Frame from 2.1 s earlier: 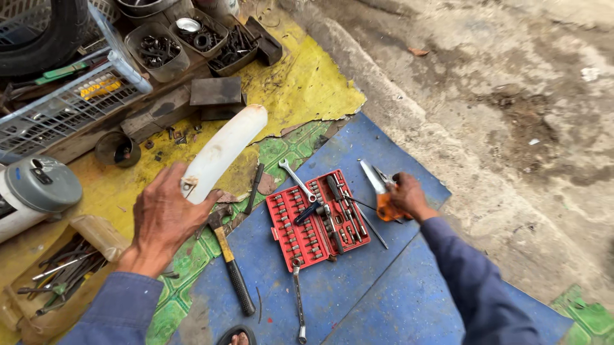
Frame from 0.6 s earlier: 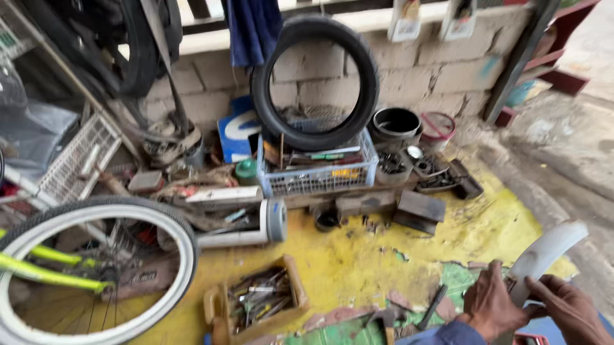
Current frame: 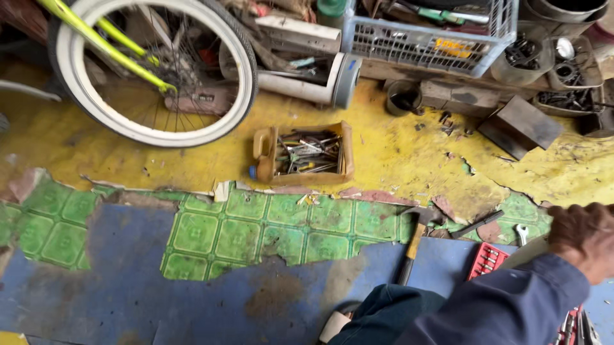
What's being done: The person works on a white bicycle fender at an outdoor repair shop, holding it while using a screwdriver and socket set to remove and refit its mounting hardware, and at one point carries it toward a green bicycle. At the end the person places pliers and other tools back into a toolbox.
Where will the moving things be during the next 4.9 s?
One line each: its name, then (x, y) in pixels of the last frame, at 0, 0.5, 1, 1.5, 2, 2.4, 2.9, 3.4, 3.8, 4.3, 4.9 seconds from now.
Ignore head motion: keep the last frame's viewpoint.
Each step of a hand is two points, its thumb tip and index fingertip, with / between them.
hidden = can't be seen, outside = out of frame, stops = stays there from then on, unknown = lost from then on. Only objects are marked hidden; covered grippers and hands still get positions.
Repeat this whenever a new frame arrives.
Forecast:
white bicycle fender: (537, 251) (590, 206) (483, 167) (489, 179) (505, 194) (539, 207) (575, 226) (584, 230) (586, 217) (587, 217) (586, 228)
left hand: outside/(613, 205) (583, 222)/(576, 202) (500, 177)/(484, 161) (501, 194)/(487, 173) (514, 217)/(505, 186) (531, 230)/(535, 195) (553, 237)/(575, 210) (573, 248)/(575, 209) (582, 221)/(587, 194) (592, 208)/(583, 196) (590, 228)/(573, 218)
right hand: (597, 225)/(588, 231) outside/(600, 220) outside outside (608, 275)/(609, 263) outside (589, 258)/outside (587, 260)/outside (580, 245)/outside (583, 244)/outside (600, 246)/outside

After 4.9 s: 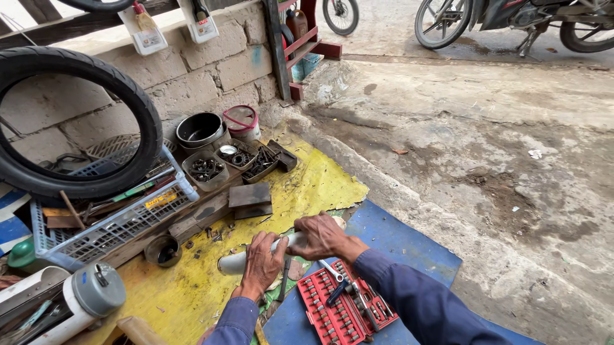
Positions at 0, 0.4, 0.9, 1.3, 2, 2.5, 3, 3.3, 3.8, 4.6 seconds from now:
white bicycle fender: (282, 245) (289, 243) (296, 243) (302, 243) (303, 246) (297, 245) (297, 253) (292, 244) (294, 239) (294, 244)
left hand: (284, 243)/(278, 243) (291, 242)/(285, 241) (297, 243)/(290, 243) (307, 244)/(296, 242) (306, 264)/(301, 238) (300, 262)/(294, 239) (298, 264)/(295, 241) (293, 262)/(284, 241) (306, 241)/(288, 236) (285, 221)/(292, 226)
right hand: (288, 251)/(304, 238) (293, 246)/(309, 238) (298, 255)/(315, 238) (303, 254)/(321, 237) (306, 253)/(318, 236) (299, 258)/(299, 241) (300, 246)/(304, 240) (328, 192)/(338, 167) (297, 229)/(303, 222) (295, 224)/(297, 224)

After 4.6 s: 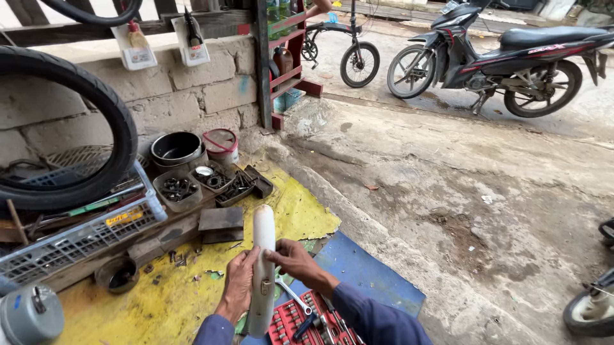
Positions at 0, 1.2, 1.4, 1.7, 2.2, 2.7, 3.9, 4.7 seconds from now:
white bicycle fender: (263, 273) (256, 281) (256, 282) (257, 284) (258, 281) (260, 289) (257, 304) (261, 300)
left hand: (257, 249)/(262, 254) (257, 248)/(256, 266) (257, 247)/(254, 269) (257, 249)/(257, 266) (258, 244)/(261, 263) (260, 244)/(265, 263) (259, 241)/(262, 259) (261, 246)/(267, 252)
right hand: (266, 252)/(268, 253) (318, 207)/(327, 202) (301, 234)/(298, 225) (316, 198)/(337, 167) (278, 250)/(285, 231) (267, 250)/(269, 250) (261, 250)/(266, 255) (271, 243)/(273, 252)

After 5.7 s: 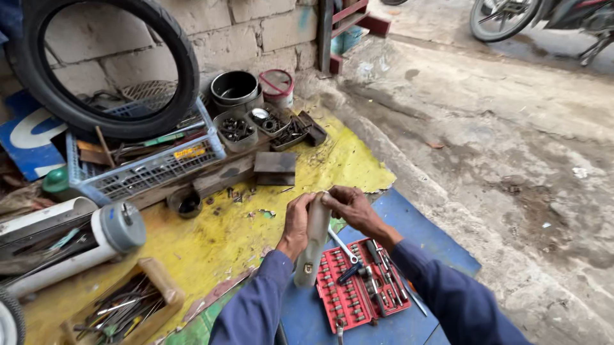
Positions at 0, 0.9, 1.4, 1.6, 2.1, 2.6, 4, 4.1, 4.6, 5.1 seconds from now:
white bicycle fender: (313, 247) (325, 243) (316, 229) (302, 216) (308, 202) (286, 190) hidden hidden hidden hidden
left hand: (310, 195)/(320, 199) (327, 200)/(332, 202) (319, 182)/(326, 193) (275, 168)/(285, 175) (298, 180)/(304, 184) (290, 191)/(284, 193) unknown
right hand: (325, 201)/(325, 205) (336, 190)/(341, 202) (333, 186)/(330, 195) (309, 216)/(310, 227) (304, 213)/(304, 213) (305, 192)/(300, 204) outside outside unknown

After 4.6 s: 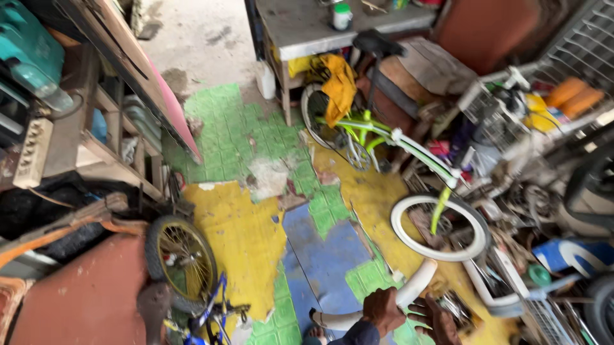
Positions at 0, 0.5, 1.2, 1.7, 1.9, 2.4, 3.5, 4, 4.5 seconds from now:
white bicycle fender: (389, 307) (299, 245) (276, 274) (295, 285) (297, 284) (297, 253) (302, 146) (309, 114) (305, 102)
left hand: (400, 314)/(395, 302) (308, 247)/(300, 242) (287, 276)/(275, 275) (301, 282)/(292, 282) (304, 282)/(294, 284) (301, 253)/(291, 253) (306, 152)/(304, 149) (310, 121)/(308, 118) (302, 106)/(303, 104)
right hand: (425, 287)/(409, 295) (346, 235)/(339, 247) (320, 238)/(322, 251) (298, 240)/(302, 253) (304, 238)/(307, 251) (309, 218)/(312, 233) (328, 143)/(315, 158) (334, 108)/(320, 123) (336, 104)/(322, 114)

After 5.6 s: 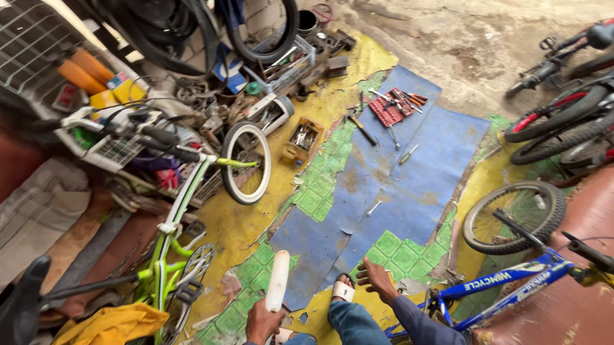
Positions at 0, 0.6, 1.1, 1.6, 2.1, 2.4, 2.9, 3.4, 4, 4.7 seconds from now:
white bicycle fender: (274, 302) (281, 293) (279, 277) (273, 263) (273, 218) (307, 178) (393, 133) (397, 122) (382, 96) (382, 94)
left hand: (284, 310)/(281, 308) (295, 303)/(289, 291) (291, 285)/(286, 285) (281, 269)/(274, 264) (282, 225)/(277, 221) (320, 186)/(309, 188) (407, 140)/(395, 143) (411, 127)/(396, 130) (395, 101)/(381, 103) (393, 97)/(383, 101)
right hand: (361, 250)/(352, 264) (401, 261)/(402, 283) (414, 248)/(413, 267) (400, 240)/(399, 256) (396, 201)/(391, 217) (395, 174)/(388, 187) (416, 115)/(395, 134) (435, 103)/(416, 125) (451, 95)/(432, 115) (436, 118)/(426, 131)

